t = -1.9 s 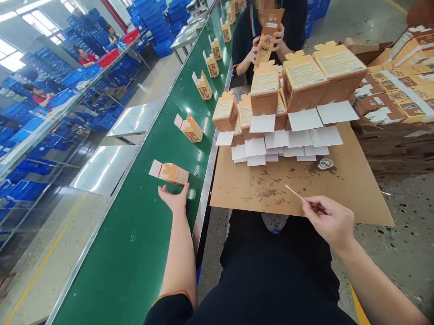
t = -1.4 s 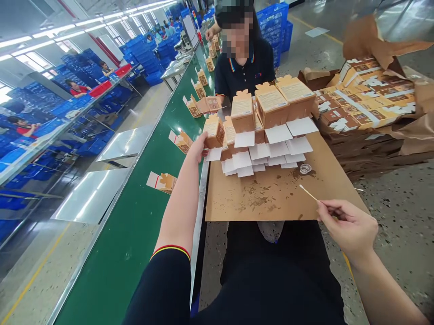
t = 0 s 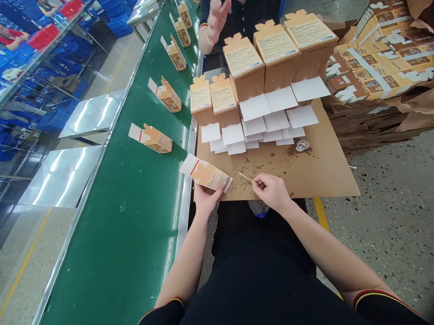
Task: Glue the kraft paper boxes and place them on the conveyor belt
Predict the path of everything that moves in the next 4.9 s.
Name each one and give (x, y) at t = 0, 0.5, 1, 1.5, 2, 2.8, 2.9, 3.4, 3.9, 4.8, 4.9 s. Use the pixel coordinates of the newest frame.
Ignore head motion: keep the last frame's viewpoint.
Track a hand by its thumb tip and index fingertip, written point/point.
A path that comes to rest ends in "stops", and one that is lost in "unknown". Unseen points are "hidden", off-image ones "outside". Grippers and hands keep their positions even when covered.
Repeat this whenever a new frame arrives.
thin wooden glue stick: (247, 178) (261, 183) (308, 148) (314, 145) (321, 158) (241, 195) (246, 189) (263, 185) (267, 185) (293, 170) (297, 170)
kraft paper box: (210, 175) (214, 178) (149, 187) (161, 146) stops
kraft paper box: (201, 99) (201, 99) (201, 99) (201, 99) (205, 130) (209, 169) (211, 169) (224, 179) (158, 181) (149, 172) (149, 172)
left hand: (224, 185)/(207, 174) (223, 188)/(206, 178) (168, 190)/(142, 191) (161, 144)/(156, 144) unknown
right hand: (254, 183)/(255, 189) (270, 189)/(271, 195) (308, 146)/(316, 155) (319, 153)/(321, 154) (330, 169)/(331, 170) (249, 198)/(252, 205) (252, 193)/(254, 201) (270, 191)/(269, 198) (274, 190)/(274, 198) (299, 177)/(298, 183) (303, 177)/(301, 182)

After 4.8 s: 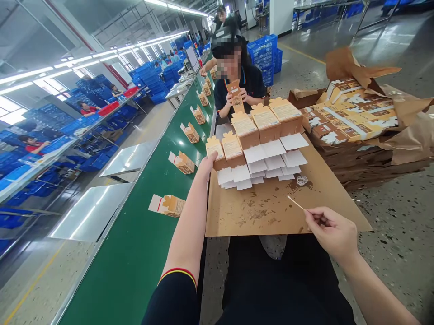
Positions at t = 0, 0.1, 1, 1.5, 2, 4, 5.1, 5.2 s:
thin wooden glue stick: (296, 203) (300, 203) (307, 181) (258, 222) (255, 222) (305, 203) (302, 187) (273, 208)
kraft paper box: (215, 151) (215, 151) (222, 208) (222, 205) (223, 205) (191, 182) stops
kraft paper box: hidden hidden (215, 145) (215, 145) (215, 145) (214, 148) (221, 202) (222, 202)
right hand: (303, 209)/(305, 216) (307, 209)/(307, 215) (310, 185)/(312, 189) (270, 226)/(271, 233) (263, 228)/(265, 236) (313, 210)/(312, 216) (304, 197)/(304, 200) (283, 214)/(284, 218)

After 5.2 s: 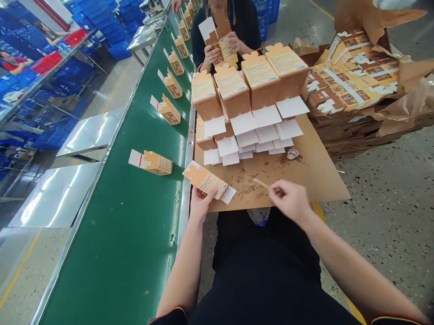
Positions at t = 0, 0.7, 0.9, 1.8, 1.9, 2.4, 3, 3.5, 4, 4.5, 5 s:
thin wooden glue stick: (261, 183) (246, 192) (254, 193) (279, 184) (277, 180) (286, 178) (297, 156) (247, 201) (254, 196) (264, 198) (271, 188)
kraft paper box: (207, 181) (213, 186) (220, 190) (155, 139) stops
kraft paper box: (205, 96) (205, 96) (205, 96) (205, 96) (205, 96) (192, 93) (213, 185) (213, 182) (225, 188) (217, 192) (155, 171)
left hand: (216, 189)/(206, 181) (224, 195)/(207, 184) (231, 198)/(211, 189) (144, 197)/(118, 198) (149, 158)/(143, 152) (186, 96)/(189, 99) (223, 194)/(212, 183) (226, 193)/(213, 185) (235, 199)/(216, 187) (223, 200)/(205, 191) (156, 210)/(127, 218)
right hand: (270, 188)/(271, 192) (253, 197)/(254, 203) (261, 199)/(262, 205) (286, 189)/(286, 196) (285, 186)/(285, 193) (293, 186)/(292, 193) (300, 161)/(301, 163) (253, 205)/(256, 211) (260, 200)/(262, 205) (270, 204)/(273, 210) (277, 192)/(280, 199)

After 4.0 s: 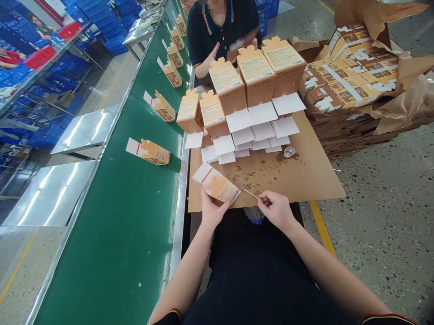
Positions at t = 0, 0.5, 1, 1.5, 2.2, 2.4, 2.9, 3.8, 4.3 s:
thin wooden glue stick: (251, 194) (260, 197) (268, 186) (279, 180) (240, 202) (238, 204) (256, 197) (267, 185) (268, 188)
kraft paper box: (219, 186) (211, 190) (146, 169) stops
kraft paper box: (191, 111) (191, 111) (191, 111) (192, 112) (203, 180) (203, 181) (219, 192) (131, 191) (131, 191)
left hand: (231, 197)/(213, 185) (220, 198)/(201, 189) (152, 207)/(122, 216) (190, 106)/(190, 115) (212, 187)/(202, 184) (212, 188)/(201, 185) (232, 199)/(214, 189) (153, 199)/(129, 196) (184, 117)/(185, 122)
right hand: (257, 199)/(258, 204) (266, 202)/(269, 209) (273, 191)/(276, 197) (284, 185)/(285, 190) (244, 205)/(247, 212) (244, 206)/(248, 214) (263, 202)/(263, 208) (272, 190)/(274, 196) (275, 193)/(276, 201)

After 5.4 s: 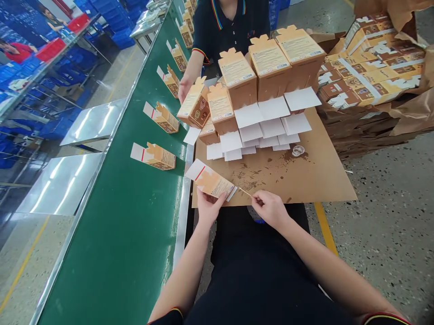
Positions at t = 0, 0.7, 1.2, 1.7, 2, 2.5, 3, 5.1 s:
thin wooden glue stick: (245, 192) (261, 198) (274, 186) (270, 187) (279, 191) (245, 198) (243, 198) (274, 189)
kraft paper box: (214, 183) (170, 192) (162, 101) stops
kraft paper box: (195, 104) (195, 104) (195, 104) (196, 105) (163, 142) (203, 179) (202, 182) (144, 170)
kraft paper box: (221, 107) (221, 107) (221, 107) (221, 107) (221, 107) (221, 107) (221, 107) (216, 172)
left hand: (226, 193)/(209, 182) (188, 192)/(164, 194) (145, 199)/(126, 200) (194, 104)/(191, 111) (176, 151)/(175, 141) (215, 181)/(207, 171) (217, 183)/(205, 174) (217, 171)/(205, 167)
right hand: (254, 197)/(254, 205) (268, 203)/(268, 211) (281, 191)/(282, 199) (278, 194)/(277, 202) (287, 198)/(288, 206) (252, 202)/(253, 209) (252, 200)/(255, 209) (281, 194)/(283, 201)

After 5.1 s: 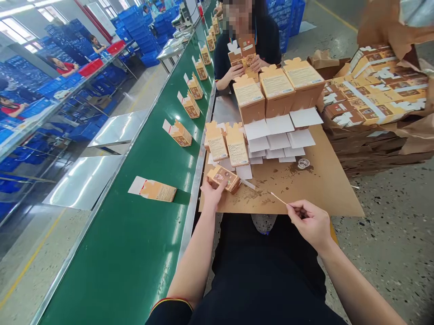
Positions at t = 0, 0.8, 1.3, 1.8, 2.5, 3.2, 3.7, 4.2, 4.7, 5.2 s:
thin wooden glue stick: (279, 199) (321, 164) (312, 165) (314, 163) (242, 201) (243, 198) (256, 205) (259, 202) (275, 197) (319, 174)
kraft paper box: (224, 179) (222, 187) (194, 202) (206, 190) (203, 188) (209, 189) (220, 190) (156, 196) (165, 184) (165, 184)
kraft paper box: (216, 143) (216, 143) (216, 143) (216, 143) (216, 143) (216, 143) (216, 143) (216, 143) (216, 143) (218, 184)
left hand: (225, 178)/(213, 173) (225, 196)/(208, 181) (192, 198)/(183, 188) (200, 194)/(197, 193) (212, 191)/(199, 184) (221, 193)/(202, 187) (229, 195)/(209, 189) (171, 198)/(144, 200) (209, 164)/(198, 164) (217, 200)/(215, 189)
right hand: (285, 204)/(287, 212) (328, 172)/(328, 174) (318, 168)/(319, 173) (321, 167)/(323, 173) (248, 205)/(250, 212) (250, 202)/(252, 208) (266, 209)/(267, 217) (268, 207)/(269, 213) (281, 202)/(284, 210) (324, 182)/(326, 186)

